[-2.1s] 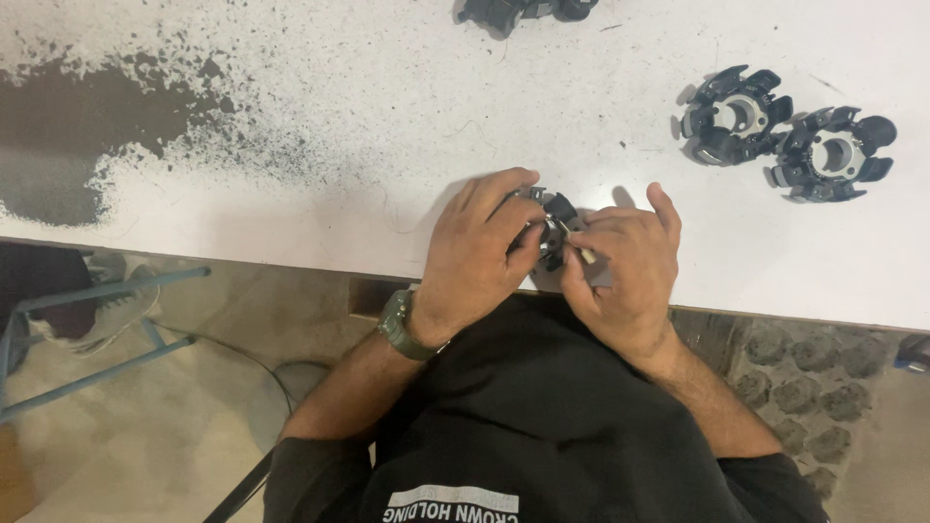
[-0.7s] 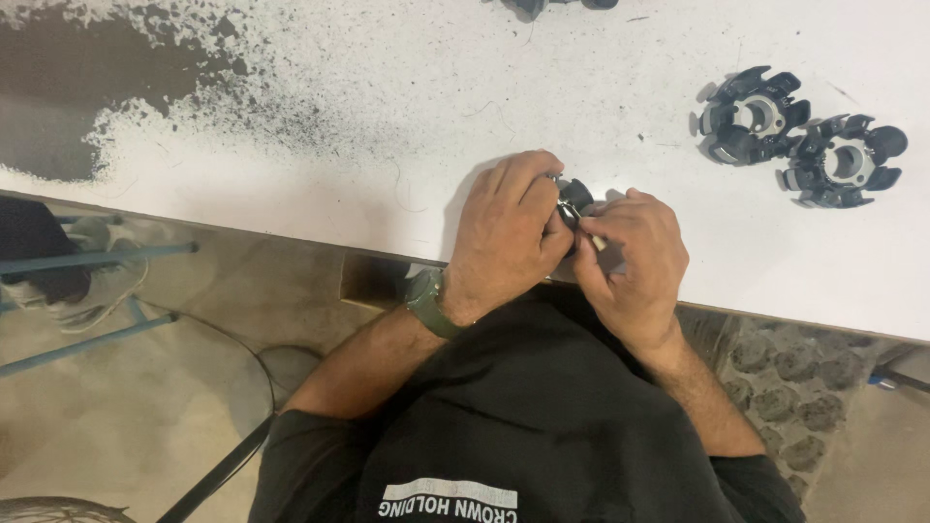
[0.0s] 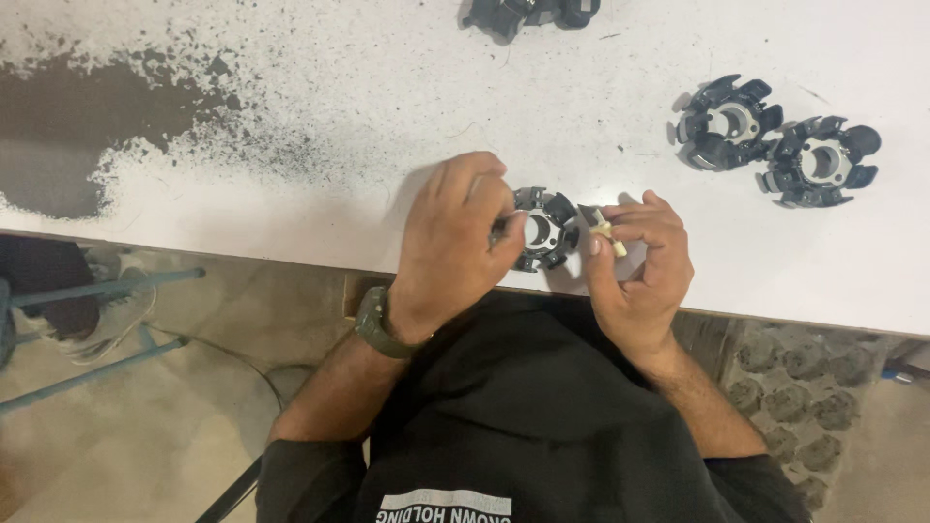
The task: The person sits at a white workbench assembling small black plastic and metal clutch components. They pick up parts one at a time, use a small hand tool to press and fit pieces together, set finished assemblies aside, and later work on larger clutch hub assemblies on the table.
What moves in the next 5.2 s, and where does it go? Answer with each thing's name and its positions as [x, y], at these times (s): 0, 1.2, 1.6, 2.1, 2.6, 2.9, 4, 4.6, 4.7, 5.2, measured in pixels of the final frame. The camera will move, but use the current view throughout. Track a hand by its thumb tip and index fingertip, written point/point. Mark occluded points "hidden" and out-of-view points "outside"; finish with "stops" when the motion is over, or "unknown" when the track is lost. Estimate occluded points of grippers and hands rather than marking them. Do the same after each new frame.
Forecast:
black multi-pole hub with metal centre ring: [538, 230] [540, 236] [546, 245] [541, 248] [542, 247] [550, 245] [763, 111] [880, 144] [861, 145] [699, 199]
black multi-pole hub with metal centre ring: [728, 123] [728, 123] [728, 123] [728, 123] [728, 123] [728, 123] [737, 120] [846, 149] [829, 151] [685, 198]
black multi-pole hub with metal centre ring: [822, 161] [822, 161] [822, 161] [822, 161] [822, 161] [822, 161] [822, 161] [829, 157] [810, 156] [666, 197]
small blade with yellow taped grip: [609, 234] [585, 236] [575, 256] [566, 257] [550, 240] [596, 157] stops
left hand: [520, 222]/[504, 208] [533, 229]/[539, 207] [529, 231]/[529, 213] [516, 243]/[519, 228] [519, 242]/[521, 228] [512, 236]/[509, 227] [492, 226]/[496, 217] [493, 228]/[494, 221] [490, 229]/[493, 219] [468, 228]/[472, 223]
right hand: [594, 233]/[613, 228] [576, 239]/[588, 229] [565, 253]/[572, 243] [556, 255]/[566, 246] [557, 254]/[561, 242] [585, 232]/[619, 198] [690, 161]/[752, 127] [780, 165]/[844, 131] [757, 180]/[832, 138] [657, 232]/[700, 198]

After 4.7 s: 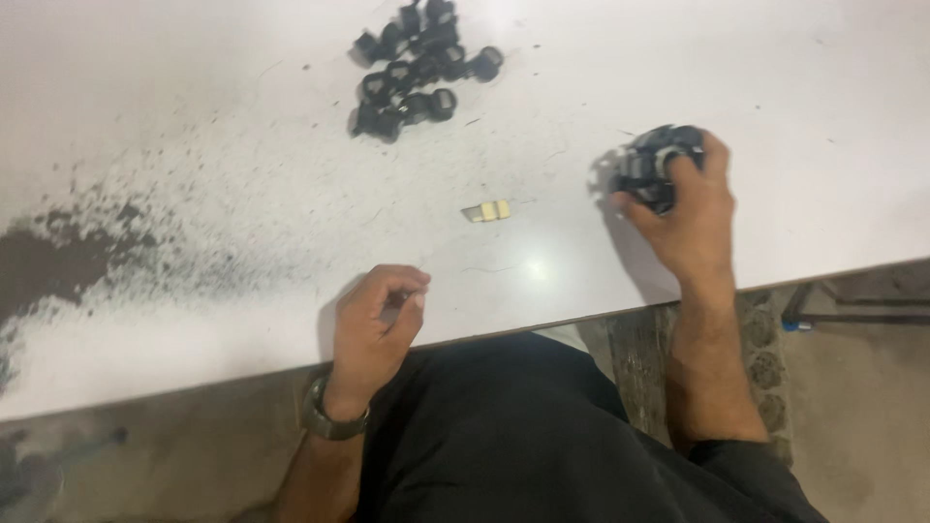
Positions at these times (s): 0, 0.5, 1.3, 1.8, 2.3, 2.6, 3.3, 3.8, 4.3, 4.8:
black multi-pole hub with metal centre ring: [670, 164] [577, 228] hidden hidden hidden hidden hidden hidden hidden hidden
black multi-pole hub with metal centre ring: [651, 173] [567, 229] hidden hidden hidden hidden hidden hidden hidden hidden
black multi-pole hub with metal centre ring: [641, 179] [559, 231] hidden hidden hidden hidden hidden hidden hidden hidden
small blade with yellow taped grip: [487, 212] [487, 212] [487, 212] [487, 212] [487, 212] [518, 218] [494, 271] [535, 241] [552, 236] [501, 269]
small black bobbin with metal core: [365, 119] [365, 119] [365, 119] [365, 119] [365, 119] [365, 119] hidden hidden [414, 248] [419, 249]
left hand: [418, 295]/[417, 286] [399, 299]/[401, 294] [397, 297]/[400, 291] [191, 309]/[184, 299] [302, 284]/[260, 251] [494, 330]/[483, 272] [442, 125]/[433, 89] [481, 239]/[477, 218] [434, 252]/[416, 216] [428, 265]/[420, 233]
right hand: [614, 203]/[650, 163] [555, 261]/[577, 227] [884, 111]/[920, 92] [867, 123]/[882, 120] [552, 229]/[547, 200] [526, 230]/[526, 208] [490, 281]/[489, 277] [534, 256]/[528, 254] [552, 251]/[556, 247] [508, 288]/[504, 284]

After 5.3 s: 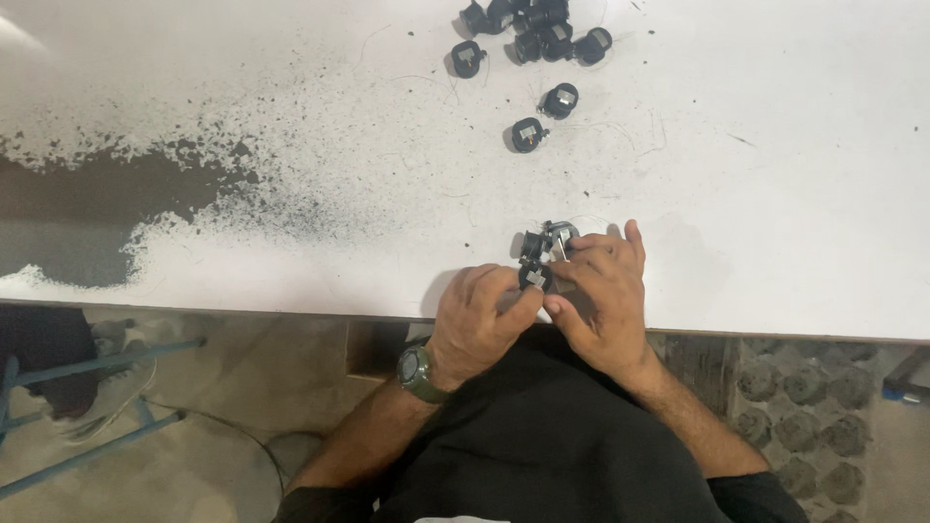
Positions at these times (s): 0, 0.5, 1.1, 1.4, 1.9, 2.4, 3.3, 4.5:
small blade with yellow taped grip: [562, 250] [569, 257] [581, 246] [579, 262] [564, 320] [610, 291] [570, 317] [566, 320]
right hand: [545, 295]/[550, 267] [552, 294]/[561, 281] [555, 300]/[560, 262] [543, 300]/[561, 272] [561, 320]/[575, 313] [599, 294]/[617, 288] [573, 320]/[586, 317] [561, 315]/[566, 310]

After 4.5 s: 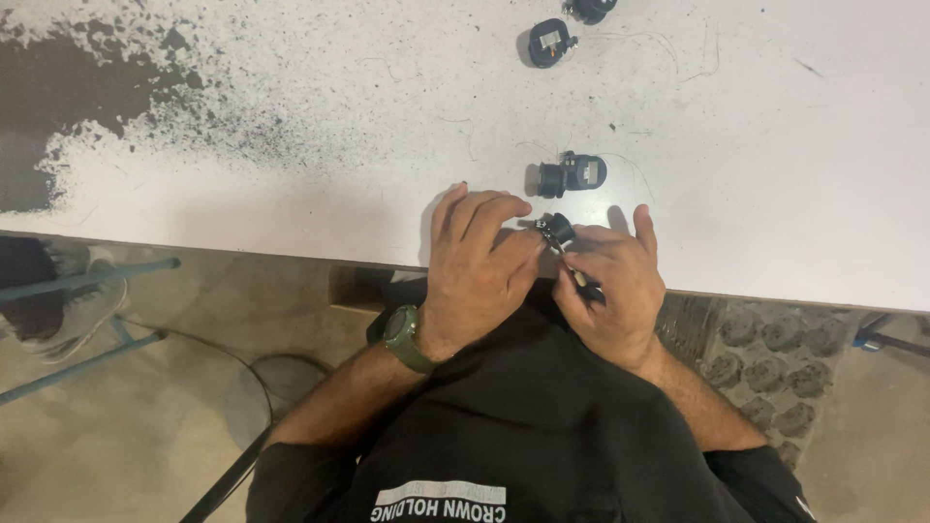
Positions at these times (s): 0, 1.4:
small blade with yellow taped grip: [573, 270] [584, 206]
left hand: [537, 248]/[535, 240] [552, 233]/[543, 221]
right hand: [567, 263]/[575, 259] [559, 256]/[572, 223]

